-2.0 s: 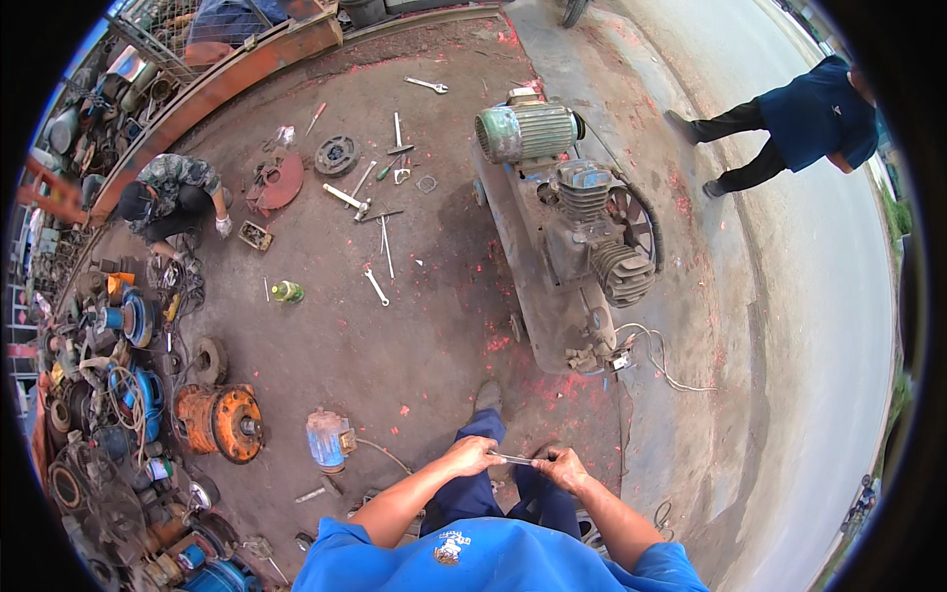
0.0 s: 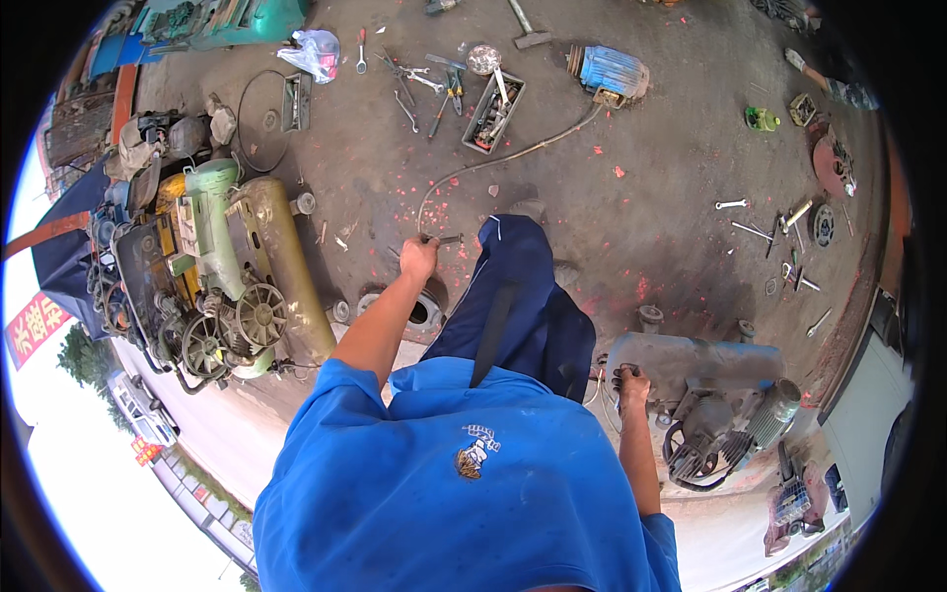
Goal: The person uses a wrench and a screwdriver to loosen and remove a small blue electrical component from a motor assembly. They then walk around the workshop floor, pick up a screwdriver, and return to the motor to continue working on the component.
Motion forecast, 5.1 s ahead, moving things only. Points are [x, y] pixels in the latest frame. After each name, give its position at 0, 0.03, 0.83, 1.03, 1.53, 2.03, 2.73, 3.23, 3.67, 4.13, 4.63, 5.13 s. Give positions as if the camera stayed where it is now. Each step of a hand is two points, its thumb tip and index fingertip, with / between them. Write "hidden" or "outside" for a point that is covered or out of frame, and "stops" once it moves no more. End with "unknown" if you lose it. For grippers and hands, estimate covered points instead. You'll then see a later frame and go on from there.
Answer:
long screwdriver with dark green and orange handle: [440, 114] [440, 114] [440, 114] [443, 111] [442, 118] [489, 156] [586, 387] [578, 443] [581, 427] [587, 421] stops
left hand: [437, 241]/[432, 244] [436, 236]/[433, 239] [456, 136]/[447, 133] [442, 133]/[434, 127] [442, 138]/[439, 144] [468, 170]/[463, 174] [585, 374]/[582, 366] [622, 439]/[614, 435] [617, 433]/[614, 428] [622, 437]/[620, 432] stops
right hand: [624, 366]/[621, 367] [621, 364]/[619, 365] [490, 274]/[489, 278] [494, 280]/[492, 284] [492, 278]/[491, 284] [481, 255]/[479, 262] [567, 385]/[565, 386] [553, 443]/[555, 437] [557, 434]/[557, 428] [562, 430]/[563, 431] [562, 430]/[563, 433] [564, 439]/[567, 428]

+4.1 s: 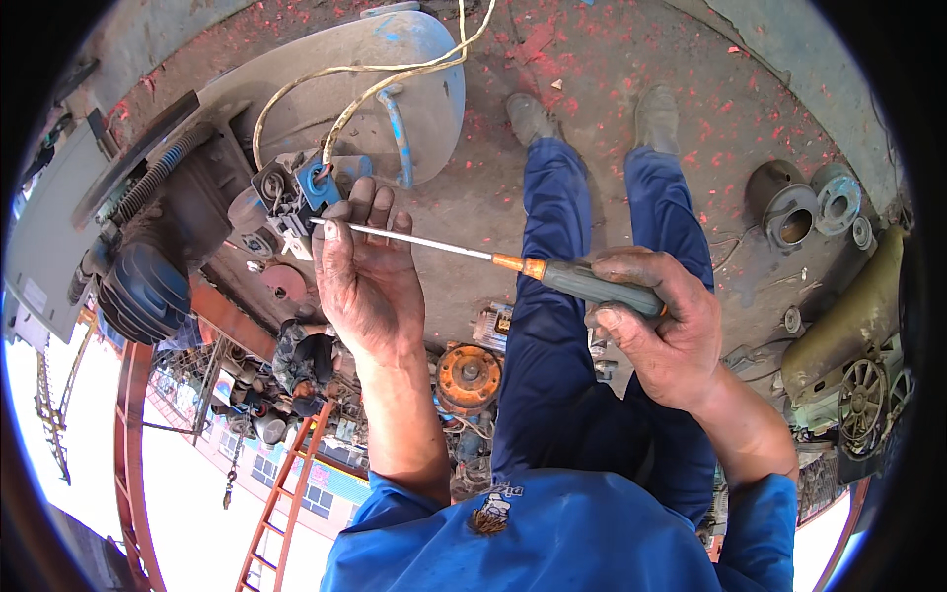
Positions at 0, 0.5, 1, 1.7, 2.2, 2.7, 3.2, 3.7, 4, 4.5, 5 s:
long screwdriver with dark green and orange handle: [500, 260] [502, 252] [501, 254] [516, 243] [506, 252] [496, 267] [502, 234] [506, 241] stops
left hand: [325, 237]/[342, 205] [323, 233]/[338, 206] [318, 234]/[334, 216] [340, 227]/[360, 231] [297, 201]/[294, 194] [294, 199]/[286, 199] [272, 166]/[250, 161] [329, 223]/[354, 210] [343, 221]/[367, 212] [336, 214]/[362, 202] [337, 216]/[365, 200]
right hand: [602, 314]/[604, 270] [602, 314]/[603, 264] [600, 289]/[584, 260] [613, 264]/[608, 246] [604, 305]/[635, 237] [595, 313]/[605, 295] [617, 246]/[617, 207] [604, 246]/[606, 240] [603, 287]/[606, 253] [584, 290]/[589, 248] [566, 271]/[565, 241]

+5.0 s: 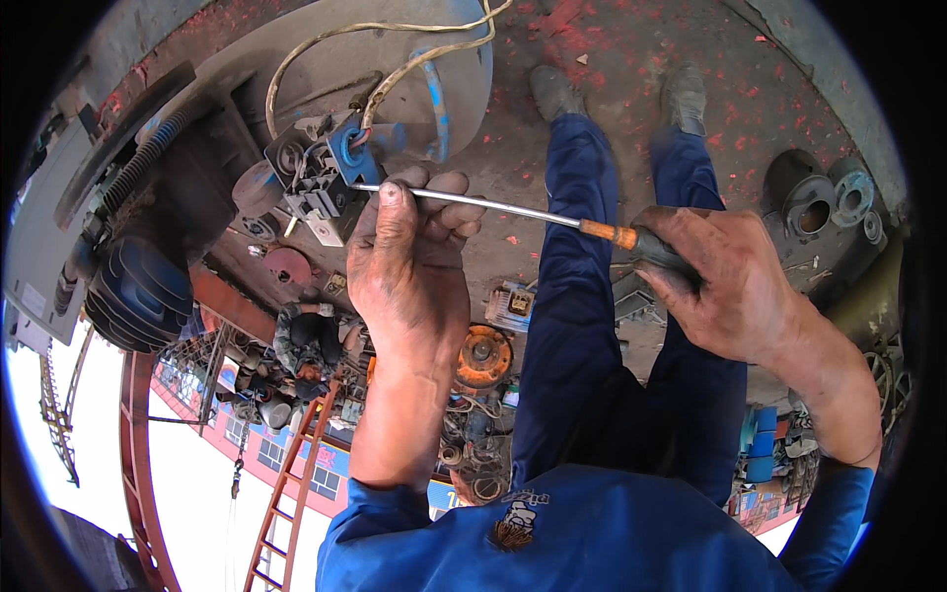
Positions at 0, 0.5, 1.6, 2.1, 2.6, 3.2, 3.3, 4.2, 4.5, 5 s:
long screwdriver with dark green and orange handle: [577, 225] [589, 215] [583, 225] [576, 265] [477, 375] [571, 353] [590, 344] hidden hidden [85, 328]
pressure switch with blue bracket: [326, 178] [326, 178] [346, 185] [337, 179] [349, 164] [354, 160] [350, 162] [332, 169] [336, 162] [323, 180]
long off-white power cord: [482, 38] [482, 38] [482, 28] [599, 45] [470, 35] [470, 35] [470, 35] outside outside outside
left hand: [378, 192]/[411, 173] [426, 190]/[454, 173] [359, 116]/[338, 82] [404, 99]/[390, 81] [337, 152]/[327, 121] [352, 152]/[333, 144] [334, 131]/[315, 127] [359, 208]/[283, 166] [276, 185]/[293, 149] [319, 213]/[311, 170]
right hand: [646, 263]/[644, 229] [683, 275]/[698, 230] [683, 274]/[675, 245] [666, 334]/[671, 324] [524, 500]/[507, 491] [618, 455]/[624, 448] [632, 420]/[641, 423] [664, 57]/[662, 26] [722, 228]/[714, 185] unknown

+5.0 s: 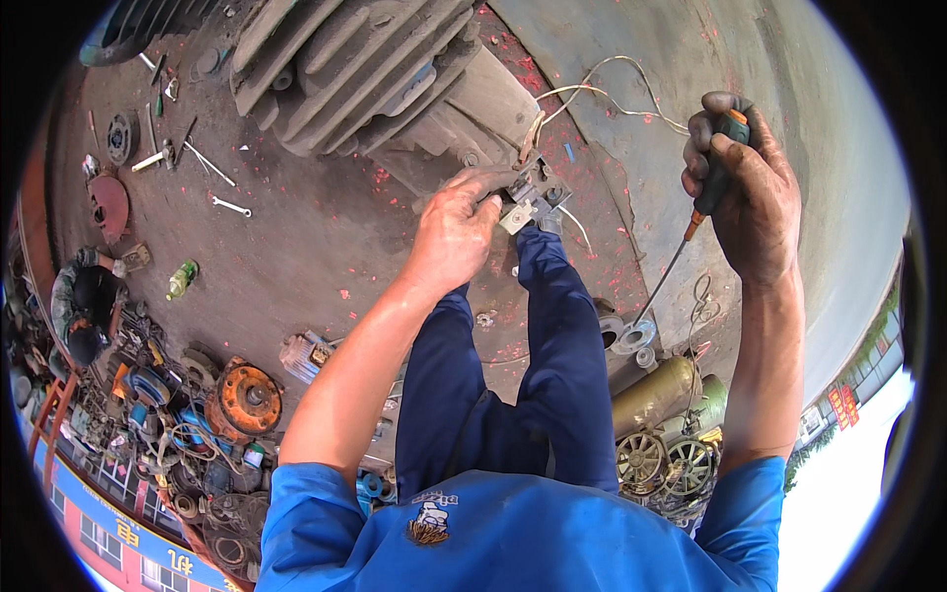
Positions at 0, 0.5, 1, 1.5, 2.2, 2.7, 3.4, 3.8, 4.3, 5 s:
long screwdriver with dark green and orange handle: [691, 231] [555, 135] [567, 185] [553, 183] [563, 178] [387, 332] [411, 298] [404, 291] [372, 253] [369, 256]
pressure switch with blue bracket: [531, 195] [523, 195] [527, 198] [517, 192] [506, 189] stops
left hand: [497, 203]/[509, 176] [522, 232]/[492, 186] [534, 230]/[488, 180] [552, 200]/[480, 192] [514, 266]/[493, 242] [383, 342]/[400, 349] [390, 335]/[393, 316] [387, 326]/[382, 304] [338, 275]/[329, 255] [306, 260]/[320, 255]
right hand: [723, 127]/[700, 104] [495, 49]/[489, 38] [542, 203]/[556, 180] [527, 217]/[528, 148] [545, 194]/[540, 146] [389, 419]/[365, 406] [454, 225]/[460, 226] [451, 223]/[457, 215] [453, 210]/[448, 204] [439, 214]/[436, 208]

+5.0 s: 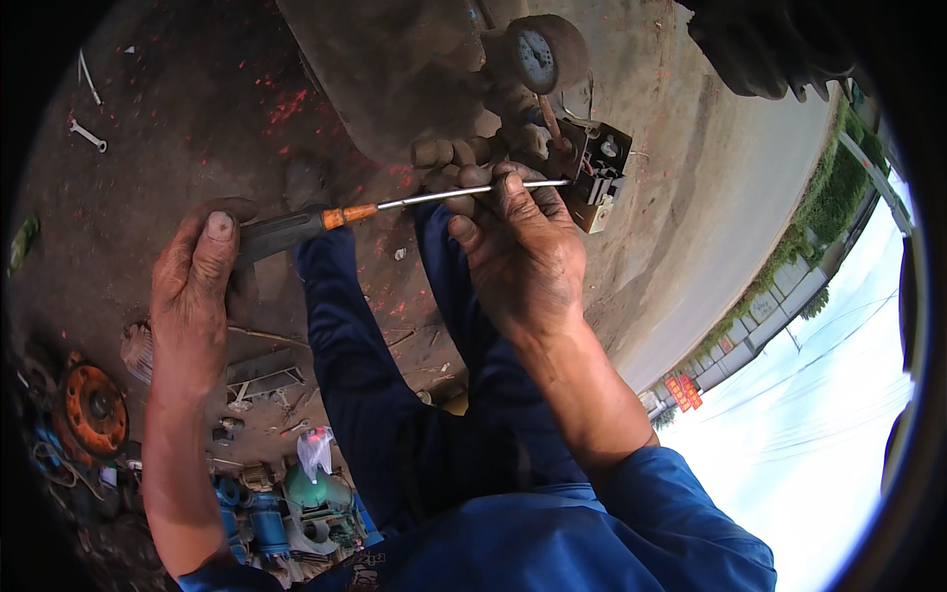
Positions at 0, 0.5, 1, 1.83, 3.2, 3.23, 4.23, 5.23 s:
long screwdriver with dark green and orange handle: [358, 215] [360, 227] [367, 244] [375, 244] [368, 212] [365, 213] [291, 335] [302, 302]
pressure switch with blue bracket: [595, 172] [595, 172] [595, 172] [595, 172] [595, 172] [595, 172] [577, 181] [624, 194]
long off-white power cord: [606, 102] [606, 102] [606, 102] [606, 102] [606, 102] [606, 102] hidden [747, 164]
left hand: [219, 204]/[232, 201] [237, 274]/[235, 236] [248, 295]/[240, 254] [268, 292]/[266, 259] [214, 240]/[218, 204] [212, 231]/[222, 209] [276, 293]/[276, 285] [311, 290]/[313, 289]
right hand: [519, 173]/[500, 162] [519, 187]/[498, 183] [528, 198]/[506, 184] [541, 203]/[521, 178] [529, 175]/[501, 175] [528, 173]/[500, 175] [551, 104]/[562, 113] [661, 171]/[671, 137]

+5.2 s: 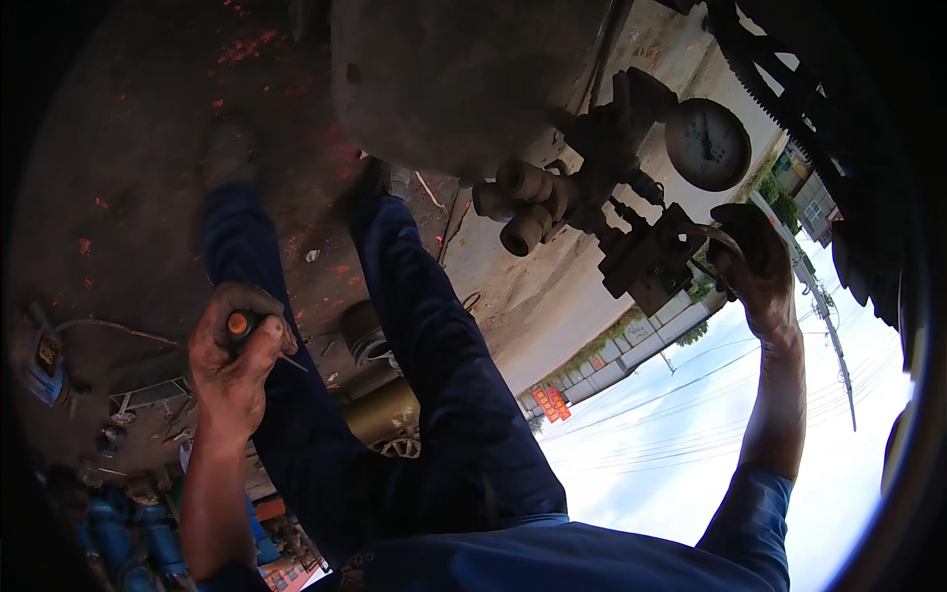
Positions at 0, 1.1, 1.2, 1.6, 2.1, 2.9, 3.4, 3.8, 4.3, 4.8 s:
long screwdriver with dark green and orange handle: [259, 334] [249, 353] [252, 355] [302, 355] [371, 393] [443, 354] [380, 390] [275, 453] [198, 529] [292, 515]
pressure switch with blue bracket: [654, 259] [638, 237] [638, 239] [604, 253] [585, 251] [573, 233] [607, 241] [647, 246] [624, 249] [624, 249]
long off-white power cord: [718, 237] [625, 299] [626, 298] [612, 323] [704, 289] [682, 182] [698, 184] [740, 335] [571, 324] [530, 356]
left hand: [275, 317]/[274, 315] [267, 335]/[265, 330] [271, 334]/[269, 331] [335, 346]/[332, 348] [409, 383]/[400, 385] [472, 339]/[454, 350] [421, 366]/[402, 376] [314, 423]/[310, 425] [178, 487]/[193, 485] [319, 480]/[312, 479]
right hand: [714, 258]/[712, 224] [639, 262]/[654, 236] [637, 262]/[656, 233] [630, 293]/[645, 239] [626, 380]/[626, 340] [586, 283]/[627, 227] [662, 266]/[684, 212] [723, 259]/[707, 278] [593, 373]/[584, 375] [635, 297]/[579, 276]

